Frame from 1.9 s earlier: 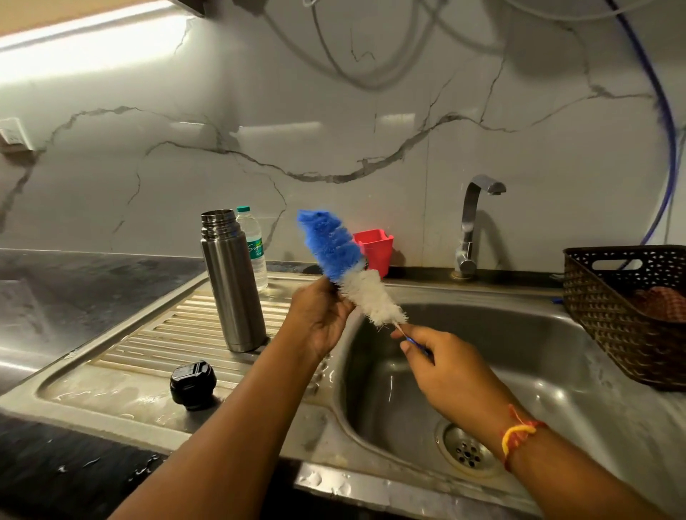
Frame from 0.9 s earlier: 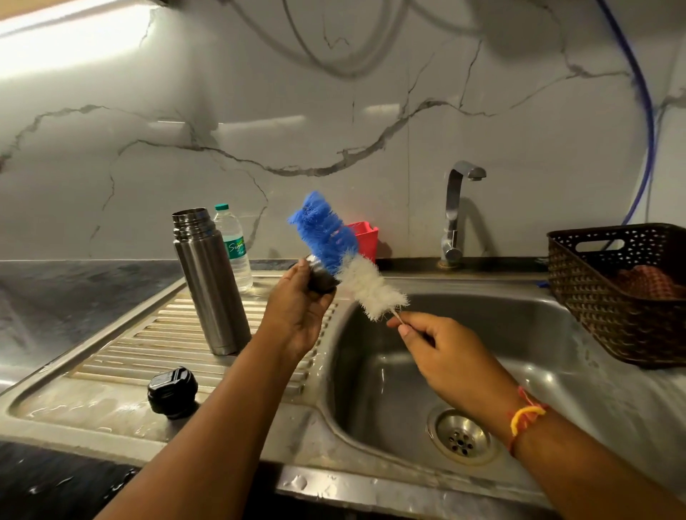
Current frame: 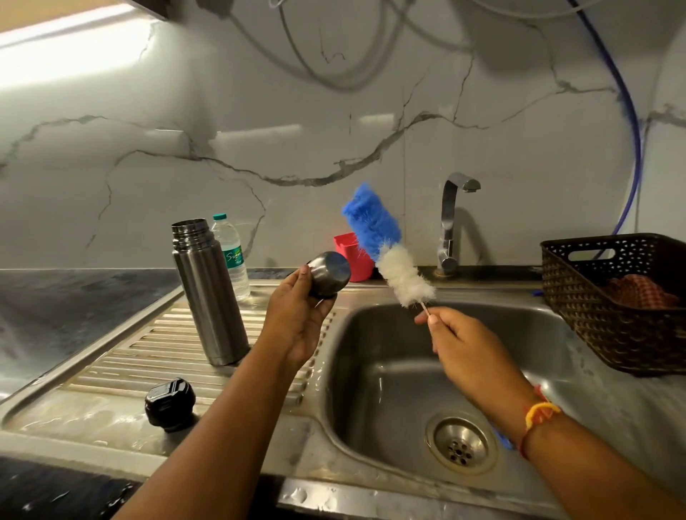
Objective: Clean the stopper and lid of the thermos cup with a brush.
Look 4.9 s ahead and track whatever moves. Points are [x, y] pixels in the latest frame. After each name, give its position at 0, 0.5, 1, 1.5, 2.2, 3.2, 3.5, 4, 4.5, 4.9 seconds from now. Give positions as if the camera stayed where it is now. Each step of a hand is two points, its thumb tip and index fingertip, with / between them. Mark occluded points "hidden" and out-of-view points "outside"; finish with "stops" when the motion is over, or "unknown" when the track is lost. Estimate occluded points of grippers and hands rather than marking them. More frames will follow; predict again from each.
blue and white bottle brush: [401, 271] [369, 295] [368, 307] [397, 290] [391, 288] [392, 306] [394, 298] [375, 329] [382, 302] [362, 308]
steel thermos cup lid: [328, 273] [323, 286] [311, 286] [331, 275] [317, 276] [294, 284] [308, 293] [306, 291] [297, 294] [291, 288]
left hand: [306, 271]/[319, 266] [307, 270]/[322, 269] [306, 266]/[320, 265] [314, 270]/[328, 267] [317, 271]/[296, 263] [277, 259]/[294, 270] [306, 264]/[318, 277] [298, 264]/[319, 272] [282, 262]/[305, 273] [289, 268]/[307, 272]
right hand: [431, 316]/[415, 320] [399, 331]/[384, 331] [391, 342]/[379, 356] [417, 327]/[405, 340] [425, 323]/[415, 338] [443, 326]/[431, 318] [450, 316]/[443, 307] [412, 348]/[419, 366] [445, 314]/[447, 303] [422, 327]/[411, 348]

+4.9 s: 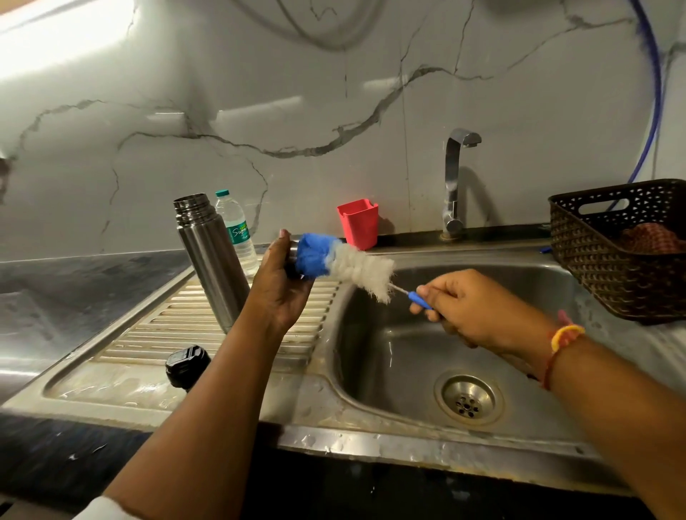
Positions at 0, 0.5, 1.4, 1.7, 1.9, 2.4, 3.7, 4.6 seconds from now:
blue and white bottle brush: [362, 270] [363, 271] [356, 284] [370, 276] [357, 279] [353, 277] [359, 276] [356, 283]
steel thermos cup lid: [295, 256] [292, 252] [285, 246] [286, 263] [284, 258] [289, 242] [291, 249] [278, 254]
left hand: [290, 237]/[309, 240] [287, 242]/[292, 247] [278, 227]/[300, 237] [279, 236]/[301, 244] [273, 228]/[294, 238] [282, 237]/[292, 242] [288, 228]/[301, 240] [281, 230]/[295, 238]
right hand: [422, 285]/[412, 306] [419, 299]/[415, 291] [404, 322]/[406, 323] [431, 288]/[430, 286] [411, 295]/[417, 313] [407, 304]/[394, 333] [414, 300]/[405, 320] [413, 302]/[402, 322]

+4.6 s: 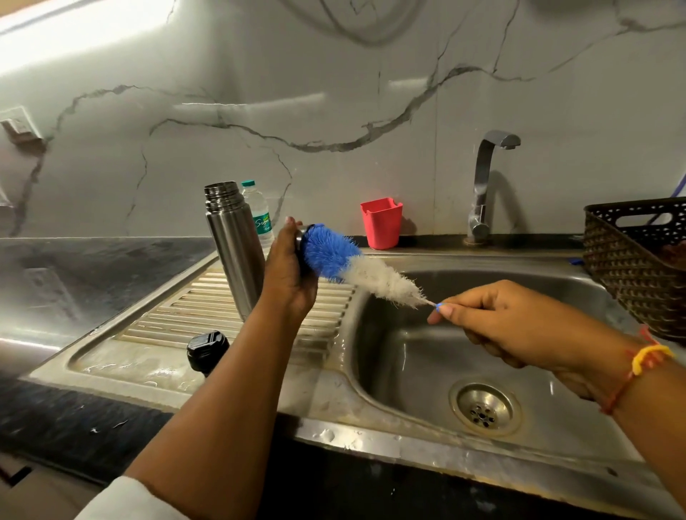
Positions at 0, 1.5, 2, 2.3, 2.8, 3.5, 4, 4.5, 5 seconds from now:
blue and white bottle brush: [384, 281] [389, 274] [402, 271] [388, 282] [386, 276] [390, 280] [392, 274] [397, 279] [407, 269]
steel thermos cup lid: [303, 247] [309, 241] [326, 246] [319, 257] [319, 244] [316, 256] [308, 243] [309, 241] [330, 243]
left hand: [307, 223]/[321, 232] [310, 220]/[317, 224] [309, 229]/[328, 244] [306, 230]/[333, 243] [307, 221]/[330, 228] [307, 227]/[335, 240] [317, 220]/[322, 224] [300, 216]/[313, 220] [320, 228]/[340, 236]
right hand: [442, 304]/[429, 324] [445, 299]/[433, 326] [454, 290]/[450, 284] [439, 295]/[435, 287] [441, 300]/[430, 326] [441, 295]/[438, 295] [448, 305]/[434, 333] [453, 302]/[444, 327] [455, 294]/[448, 299]

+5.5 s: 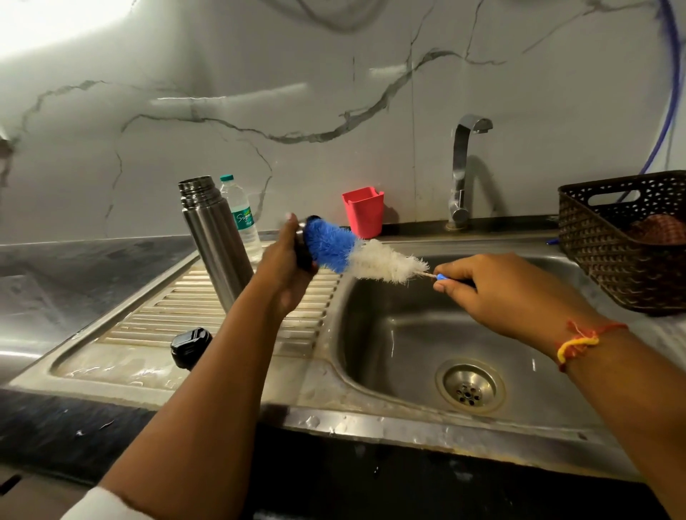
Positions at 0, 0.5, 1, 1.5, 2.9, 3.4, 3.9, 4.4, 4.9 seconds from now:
blue and white bottle brush: [384, 263] [400, 249] [383, 270] [384, 245] [387, 243] [394, 254] [403, 234] [403, 246] [380, 280]
steel thermos cup lid: [305, 242] [301, 235] [311, 240] [307, 234] [312, 233] [313, 237] [292, 232] [324, 237] [276, 289]
left hand: [289, 217]/[314, 225] [294, 214]/[315, 225] [306, 217]/[327, 226] [304, 221]/[316, 223] [344, 247]/[305, 218] [340, 254]/[296, 209] [296, 225]/[282, 224] [330, 239]/[310, 229] [289, 296]/[273, 279]
right hand: [435, 281]/[433, 274] [453, 262]/[451, 265] [436, 286]/[430, 314] [445, 266]/[451, 272] [440, 273]/[422, 279] [447, 280]/[431, 272] [453, 267]/[437, 270] [437, 285]/[416, 290] [428, 298]/[417, 304]

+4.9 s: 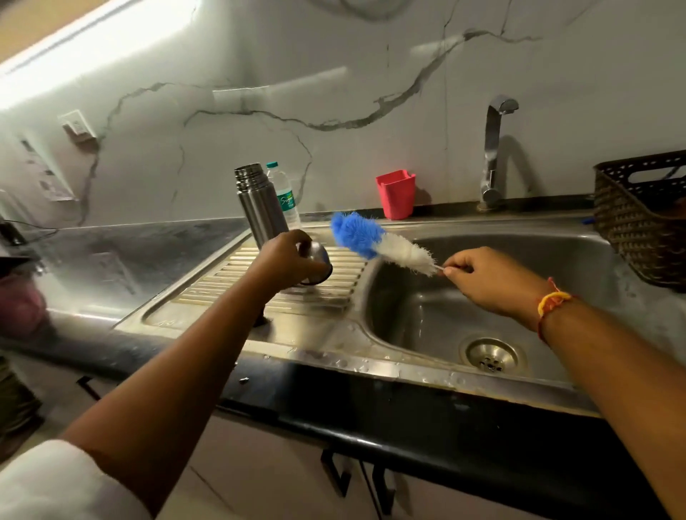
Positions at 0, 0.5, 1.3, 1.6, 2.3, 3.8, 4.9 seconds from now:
blue and white bottle brush: [403, 252] [406, 261] [412, 263] [418, 244] [428, 220] [421, 223] [419, 216]
steel thermos cup lid: [314, 263] [308, 293] [297, 291] stops
black thermos stopper: [260, 318] [260, 306] [258, 287] [335, 230] [374, 210] [356, 198] [360, 195]
left hand: [324, 266]/[311, 251] [326, 294]/[307, 273] [265, 293]/[262, 276] [333, 218]/[331, 217] [360, 201]/[367, 200] [358, 196]/[360, 194] [357, 188]/[359, 194]
right hand: [445, 268]/[436, 274] [447, 272]/[442, 278] [453, 274]/[448, 282] [459, 256]/[454, 271] [455, 255]/[449, 249] [450, 254]/[437, 249] [454, 249]/[442, 232]

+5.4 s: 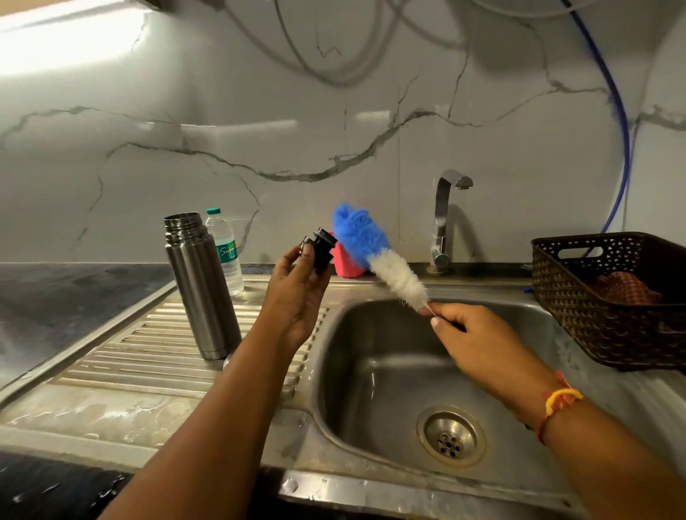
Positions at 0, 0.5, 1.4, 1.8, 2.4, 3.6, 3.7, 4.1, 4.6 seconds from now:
blue and white bottle brush: [398, 277] [390, 286] [403, 299] [406, 275] [401, 293] [414, 298] [413, 294] [406, 298] [402, 298]
black thermos stopper: [318, 248] [346, 258] [361, 266] [340, 266] [347, 272] [368, 281] [351, 267] [363, 268] [354, 269]
left hand: [309, 251]/[309, 246] [332, 264]/[334, 251] [357, 281]/[348, 253] [346, 284]/[332, 251] [353, 295]/[349, 258] [367, 295]/[365, 261] [361, 285]/[348, 254] [365, 280]/[351, 268] [364, 283]/[354, 269]
right hand: [432, 319]/[416, 302] [423, 324]/[401, 315] [434, 327]/[414, 326] [436, 318]/[421, 308] [434, 333]/[416, 321] [441, 329]/[425, 323] [448, 326]/[429, 324] [437, 331]/[419, 333] [441, 332]/[421, 333]

